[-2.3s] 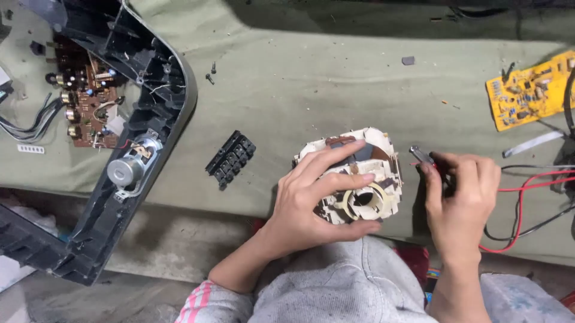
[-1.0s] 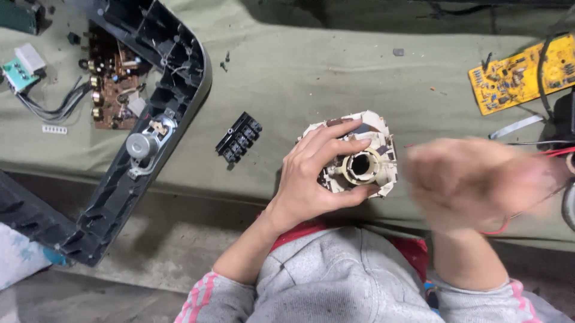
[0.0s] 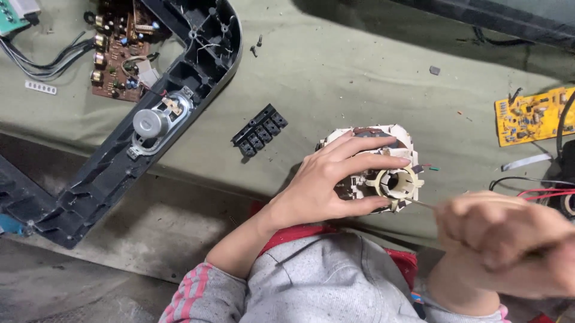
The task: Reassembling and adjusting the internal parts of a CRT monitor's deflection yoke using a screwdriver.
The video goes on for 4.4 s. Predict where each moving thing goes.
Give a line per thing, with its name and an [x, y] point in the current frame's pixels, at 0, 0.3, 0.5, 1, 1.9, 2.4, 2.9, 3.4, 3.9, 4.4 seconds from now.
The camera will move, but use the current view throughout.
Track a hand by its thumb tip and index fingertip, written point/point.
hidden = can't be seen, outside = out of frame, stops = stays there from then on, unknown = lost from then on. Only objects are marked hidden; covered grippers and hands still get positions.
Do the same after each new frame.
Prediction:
red-handled screwdriver: [458, 215] [452, 214] [479, 245] [439, 224] [441, 211] [434, 211] [437, 227] [426, 238] [437, 229] [433, 231]
right hand: [563, 256]/[497, 260] [564, 244]/[494, 255] [529, 306]/[522, 283] [534, 253]/[469, 267] [516, 192]/[453, 233] [494, 205]/[443, 241] [520, 247]/[454, 264] [510, 298]/[434, 284] [538, 273]/[458, 278] [508, 261]/[446, 266]

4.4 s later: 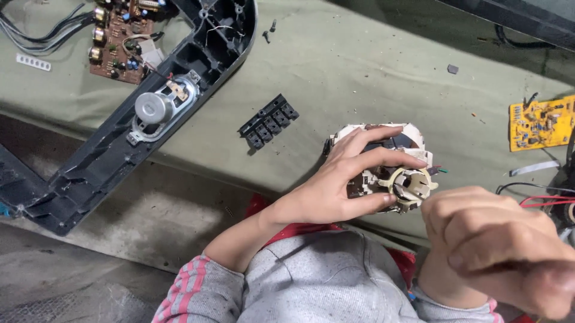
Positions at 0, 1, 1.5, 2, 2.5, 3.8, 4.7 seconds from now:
red-handled screwdriver: [458, 233] [471, 196] [445, 176] [420, 140] [545, 219] [505, 196] [531, 237]
white deflection yoke with copper coils: [381, 167] [377, 168] [375, 169] [380, 172] [395, 167] [403, 168] [408, 172]
left hand: [392, 198]/[416, 166] [392, 200]/[414, 161] [390, 201]/[403, 156] [391, 198]/[401, 162] [397, 200]/[415, 165] [398, 197]/[409, 164] [403, 201]/[414, 167]
right hand: [550, 271]/[465, 269] [548, 178]/[477, 205] [496, 135]/[440, 189] [440, 65]/[414, 142] [535, 237]/[572, 247] [565, 177]/[465, 211] outside/[473, 242]

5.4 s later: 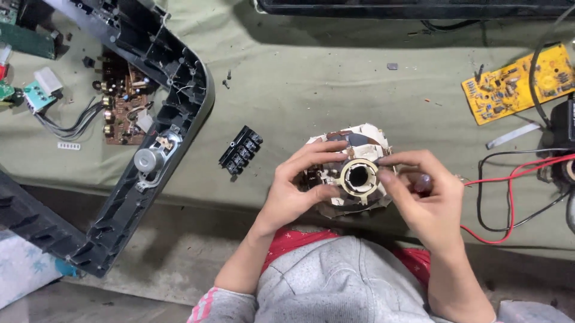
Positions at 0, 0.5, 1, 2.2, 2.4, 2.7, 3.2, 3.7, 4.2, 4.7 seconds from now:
red-handled screwdriver: [421, 184] [418, 195] [418, 193] [392, 214] [400, 209] [400, 211] [395, 218] [400, 217] [416, 213] [402, 203]
white deflection yoke with copper coils: [349, 170] [354, 169] [362, 166] [370, 152] [363, 156] [361, 160] [361, 165] [363, 181] [375, 182] [376, 178]
left hand: [345, 193]/[344, 154] [348, 171]/[350, 158] [347, 169]/[342, 155] [351, 164]/[346, 148] [362, 192]/[347, 155] [358, 194]/[335, 148] [353, 187]/[334, 142] [362, 195]/[348, 147] [387, 188]/[372, 156] [386, 184]/[377, 153]
right hand: [381, 169]/[384, 162] [381, 180]/[386, 180] [379, 178]/[383, 160] [374, 192]/[380, 169] [372, 194]/[381, 165] [373, 194]/[375, 162] [368, 193]/[376, 165] [376, 195]/[377, 167] [383, 195]/[388, 161] [366, 203]/[383, 166]

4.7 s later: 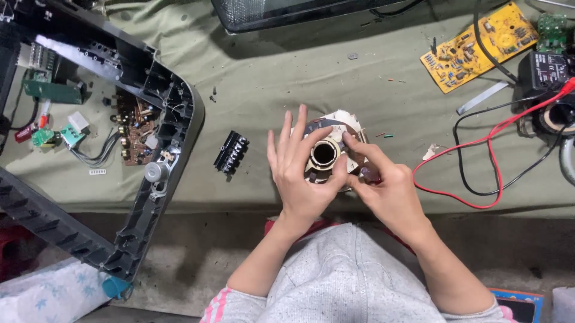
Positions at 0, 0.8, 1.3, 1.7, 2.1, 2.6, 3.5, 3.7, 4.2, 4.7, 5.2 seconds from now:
red-handled screwdriver: [368, 173] [364, 171] [367, 167] [365, 166] [368, 164] [365, 164] [377, 174] [391, 173] [407, 168] [368, 188] [370, 181]
white deflection yoke with copper coils: [331, 150] [326, 152] [323, 155] [322, 158] [321, 158] [318, 152] [314, 154] [305, 152] [305, 152] [313, 151] [320, 148]
cream plastic ring: [324, 153] [322, 153] [322, 152] [322, 153] [320, 154] [319, 153] [275, 157] [282, 163] [284, 159] [289, 143] [291, 138]
left hand: [348, 157]/[331, 129] [343, 159]/[314, 135] [342, 160]/[318, 133] [343, 162]/[320, 132] [344, 162]/[312, 128] [345, 151]/[311, 132] [292, 170]/[271, 131] [300, 179]/[271, 136] [302, 165]/[280, 138] [318, 167]/[305, 137] [320, 168]/[310, 138]
right hand: [338, 179]/[344, 142] [340, 175]/[346, 146] [339, 175]/[343, 131] [339, 172]/[346, 122] [337, 176]/[348, 123] [342, 179]/[347, 126] [351, 184]/[352, 127] [369, 170]/[361, 146] [386, 157]/[376, 144] [349, 170]/[350, 145] [345, 170]/[347, 143]

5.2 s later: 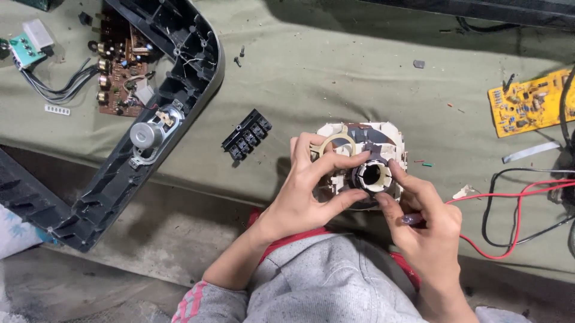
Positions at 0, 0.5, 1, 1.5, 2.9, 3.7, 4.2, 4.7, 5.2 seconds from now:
red-handled screwdriver: [411, 219] [401, 224] [462, 269] [441, 236] [407, 203] [388, 199] [453, 199] [383, 175] [372, 166]
white deflection yoke with copper coils: [361, 165] [358, 166] [365, 166] [365, 166] [361, 160] [341, 168] [336, 167] stops
cream plastic ring: [338, 149] [331, 147] [319, 145] [303, 143] hidden [289, 193] [289, 188] [288, 181] [290, 181]
left hand: [364, 193]/[363, 156] [362, 194]/[360, 157] [322, 157]/[345, 149] [297, 134]/[299, 126] [361, 190]/[368, 163] [318, 224]/[326, 202] [323, 200]/[332, 201] [321, 203]/[332, 200] [325, 190]/[331, 197]
right hand: [382, 196]/[395, 168] [378, 196]/[391, 173] [496, 313]/[452, 250] [446, 281]/[508, 278] [439, 245]/[450, 243] [441, 238]/[432, 225] [494, 236]/[504, 243] [392, 203]/[411, 211] [380, 189]/[409, 195]

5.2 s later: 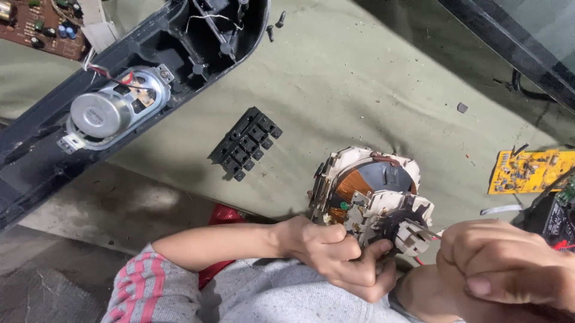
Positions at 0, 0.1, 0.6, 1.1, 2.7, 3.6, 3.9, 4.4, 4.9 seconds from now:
red-handled screwdriver: [445, 240] [445, 238] [466, 267] [446, 256] [458, 264] [466, 274] [469, 276] [468, 267] [497, 261]
white deflection yoke with copper coils: [371, 199] [371, 198] [373, 198] [367, 196] [365, 194] [377, 195] [387, 194] [408, 201] [405, 203]
left hand: [388, 257]/[389, 265] [387, 250]/[393, 265] [387, 264]/[401, 252] [392, 256]/[389, 251] [393, 248]/[387, 250] [392, 275]/[406, 259] [425, 289]/[427, 231] [433, 268]/[438, 217] [411, 250]/[422, 218]
right hand: [469, 285]/[485, 289] [475, 283]/[486, 282] [533, 312]/[524, 312] [446, 287]/[519, 313] [495, 298]/[517, 310] unknown

